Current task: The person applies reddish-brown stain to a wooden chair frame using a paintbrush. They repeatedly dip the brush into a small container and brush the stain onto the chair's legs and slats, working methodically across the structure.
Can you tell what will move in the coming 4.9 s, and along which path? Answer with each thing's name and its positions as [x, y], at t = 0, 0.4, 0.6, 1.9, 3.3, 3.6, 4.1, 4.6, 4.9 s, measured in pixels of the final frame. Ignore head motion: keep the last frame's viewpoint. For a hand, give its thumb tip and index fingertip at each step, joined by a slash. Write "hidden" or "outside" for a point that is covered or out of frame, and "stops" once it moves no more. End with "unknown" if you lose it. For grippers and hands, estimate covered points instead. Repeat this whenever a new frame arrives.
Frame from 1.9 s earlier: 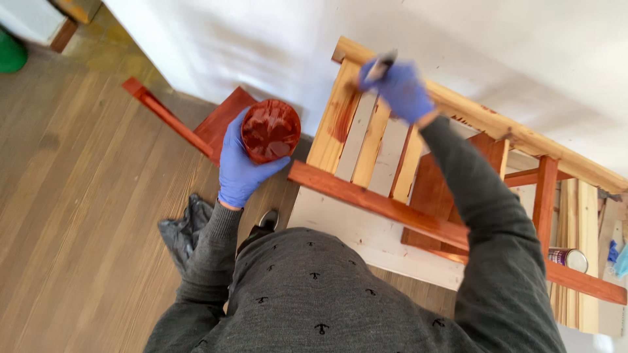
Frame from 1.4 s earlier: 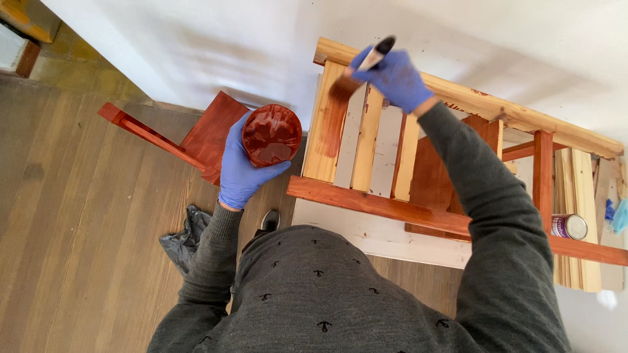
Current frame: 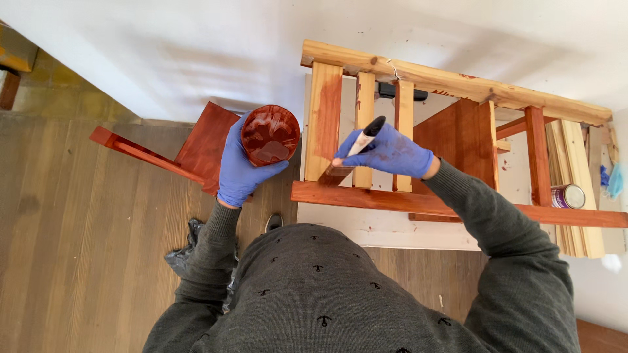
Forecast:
paintbrush with white and black handle: [353, 152] [364, 49] [351, 85] [351, 56] [343, 83] [363, 100] [340, 203] [347, 204] [349, 181]
small round stain container: [270, 135] [281, 135] [271, 138] [265, 141] [270, 146] [278, 161] [305, 194] [315, 201] [312, 190]
left hand: [286, 161]/[253, 114] [296, 163]/[266, 112] [285, 164]/[254, 116] [281, 167]/[248, 119] [287, 178]/[255, 126] [293, 186]/[259, 135] [323, 221]/[284, 170] [335, 227]/[296, 180] [331, 215]/[294, 168]
right hand: [337, 162]/[340, 160] [347, 54]/[351, 56] [335, 86]/[339, 84] [335, 56]/[341, 60] [331, 100]/[328, 88] [342, 113]/[345, 106] [324, 207]/[329, 199] [326, 207]/[325, 197] [333, 192]/[331, 179]

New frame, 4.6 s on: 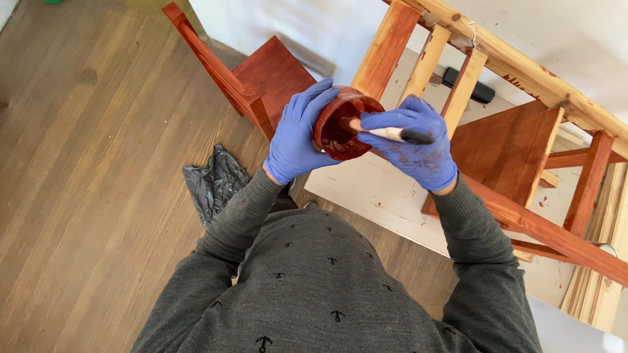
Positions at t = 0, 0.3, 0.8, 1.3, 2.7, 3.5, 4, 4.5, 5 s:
paintbrush with white and black handle: [379, 131] [389, 114] [413, 81] [414, 63] [416, 40] [408, 44] [427, 32] [412, 47] [416, 43]
small round stain container: [347, 124] [349, 114] [345, 72] [312, 65] [310, 62] [314, 63] [312, 65] [307, 65] [303, 64]
left hand: [356, 159]/[339, 93] [356, 149]/[341, 82] [352, 111]/[328, 40] [323, 102]/[298, 42] [318, 95]/[294, 39] [321, 94]/[302, 40] [320, 95]/[299, 40] [315, 95]/[294, 40] [312, 94]/[292, 40]
right hand: [357, 129]/[361, 114] [369, 122]/[372, 105] [378, 79]/[385, 72] [399, 65]/[404, 58] [395, 50]/[400, 38] [388, 57]/[391, 53] [410, 43]/[413, 38] [395, 57]/[399, 57] [397, 48]/[405, 39]

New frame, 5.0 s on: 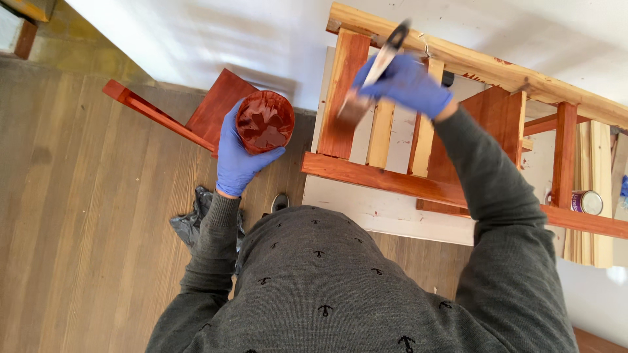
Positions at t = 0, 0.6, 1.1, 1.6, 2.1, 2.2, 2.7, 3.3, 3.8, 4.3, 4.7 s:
paintbrush with white and black handle: [371, 78] [357, 104] [363, 105] [386, 17] [363, 110] [370, 115] [401, 49] [372, 125] [372, 130] [373, 131] [376, 126]
small round stain container: [265, 122] [267, 124] [269, 128] [270, 116] [249, 97] [254, 96] [253, 101] [258, 118] [214, 85] [210, 79] [215, 61]
left hand: [282, 148]/[246, 101] [284, 149]/[248, 104] [286, 153]/[250, 108] [286, 145]/[252, 96] [253, 129]/[240, 74] [254, 130]/[247, 73] [252, 130]/[251, 76] [259, 149]/[255, 96] [228, 117]/[199, 65] [226, 112]/[199, 64] [226, 94]/[212, 44]
right hand: [354, 86]/[359, 77] [338, 117]/[345, 116] [345, 122]/[348, 122] [371, 19]/[377, 28] [350, 115]/[346, 107] [364, 129]/[359, 111] [387, 51]/[390, 48] [355, 131]/[355, 132] [357, 134]/[356, 134] [362, 138]/[357, 134] [363, 125]/[359, 120]

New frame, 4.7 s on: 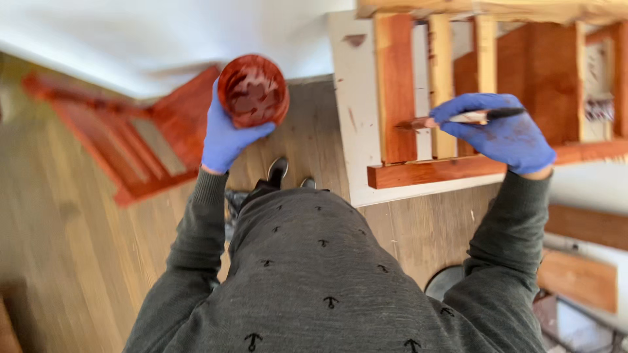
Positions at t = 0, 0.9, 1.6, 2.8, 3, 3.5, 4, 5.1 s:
paintbrush with white and black handle: [457, 119] [452, 126] [453, 111] [450, 141] [434, 154] [460, 156] [466, 143] [452, 155]
small round stain container: [252, 91] [321, 80] [310, 58] [315, 94] [314, 104] [318, 115] stops
left hand: [275, 123]/[241, 72] [323, 122]/[314, 54] [318, 95]/[298, 38] [300, 121]/[323, 72] [299, 131]/[323, 83] [303, 140]/[328, 95] [304, 140]/[329, 96] [305, 143]/[331, 99]
right hand: [440, 120]/[436, 116] [426, 135]/[426, 122] [432, 120]/[425, 115] [449, 116]/[432, 136] [429, 133]/[417, 146] [458, 132]/[449, 147] [456, 128]/[453, 143] [447, 134]/[440, 151]

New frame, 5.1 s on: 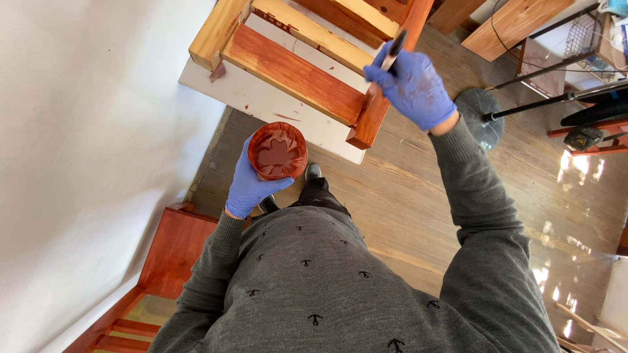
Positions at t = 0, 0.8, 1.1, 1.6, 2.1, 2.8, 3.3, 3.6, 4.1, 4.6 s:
paintbrush with white and black handle: [385, 69] [436, 66] [464, 86] [463, 107] [385, 94] [386, 63] [344, 32] [290, 40] [284, 37] [289, 41]
small round stain container: [278, 152] [289, 157] [293, 158] [306, 142] [331, 96] [323, 95] [234, 105] [211, 120] [216, 135] [218, 135]
left hand: [292, 178]/[267, 132] [303, 188]/[274, 136] [304, 187]/[282, 135] [317, 179]/[294, 114] [343, 135]/[319, 63] [342, 127]/[306, 64] [271, 130]/[206, 91] [238, 141]/[177, 108] [240, 160]/[190, 118] [240, 162]/[194, 115]
right hand: [366, 62]/[374, 74] [396, 75]/[394, 87] [458, 66]/[465, 78] [455, 107]/[459, 107] [365, 113]/[359, 96] [359, 79]/[359, 67] [319, 38]/[329, 27] [281, 40]/[288, 36] [280, 30]/[287, 34] [283, 34]/[290, 39]

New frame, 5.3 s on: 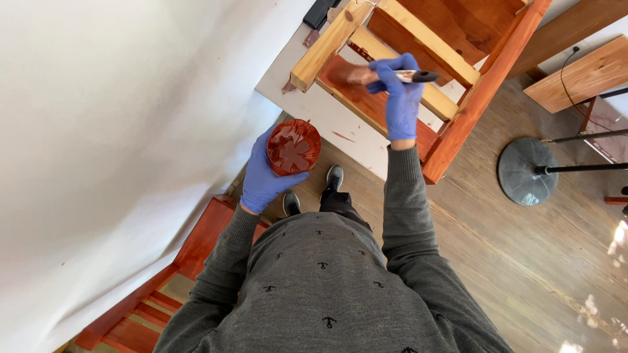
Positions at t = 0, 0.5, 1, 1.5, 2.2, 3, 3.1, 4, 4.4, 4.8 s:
paintbrush with white and black handle: [381, 75] [383, 60] [392, 98] [381, 84] [453, 103] [466, 109] [447, 109] [416, 162] [394, 80] [385, 81]
small round stain container: [293, 147] [303, 142] [281, 143] [289, 150] [320, 157] [318, 149] [320, 147] [323, 154] stops
left hand: [306, 174]/[277, 127] [315, 169]/[288, 121] [298, 174]/[265, 122] [311, 178]/[270, 135] [339, 182]/[302, 140] [331, 175]/[307, 128] [331, 177]/[307, 127] [335, 185]/[311, 128] [333, 187]/[309, 134] [330, 180]/[308, 134]
right hand: [380, 63]/[380, 68] [381, 48]/[383, 54] [372, 84]/[377, 88] [372, 73]/[378, 75] [432, 89]/[438, 93] [457, 96]/[464, 106] [434, 96]/[435, 102] [401, 159]/[409, 153] [386, 87]/[387, 82] [380, 98]/[387, 92]

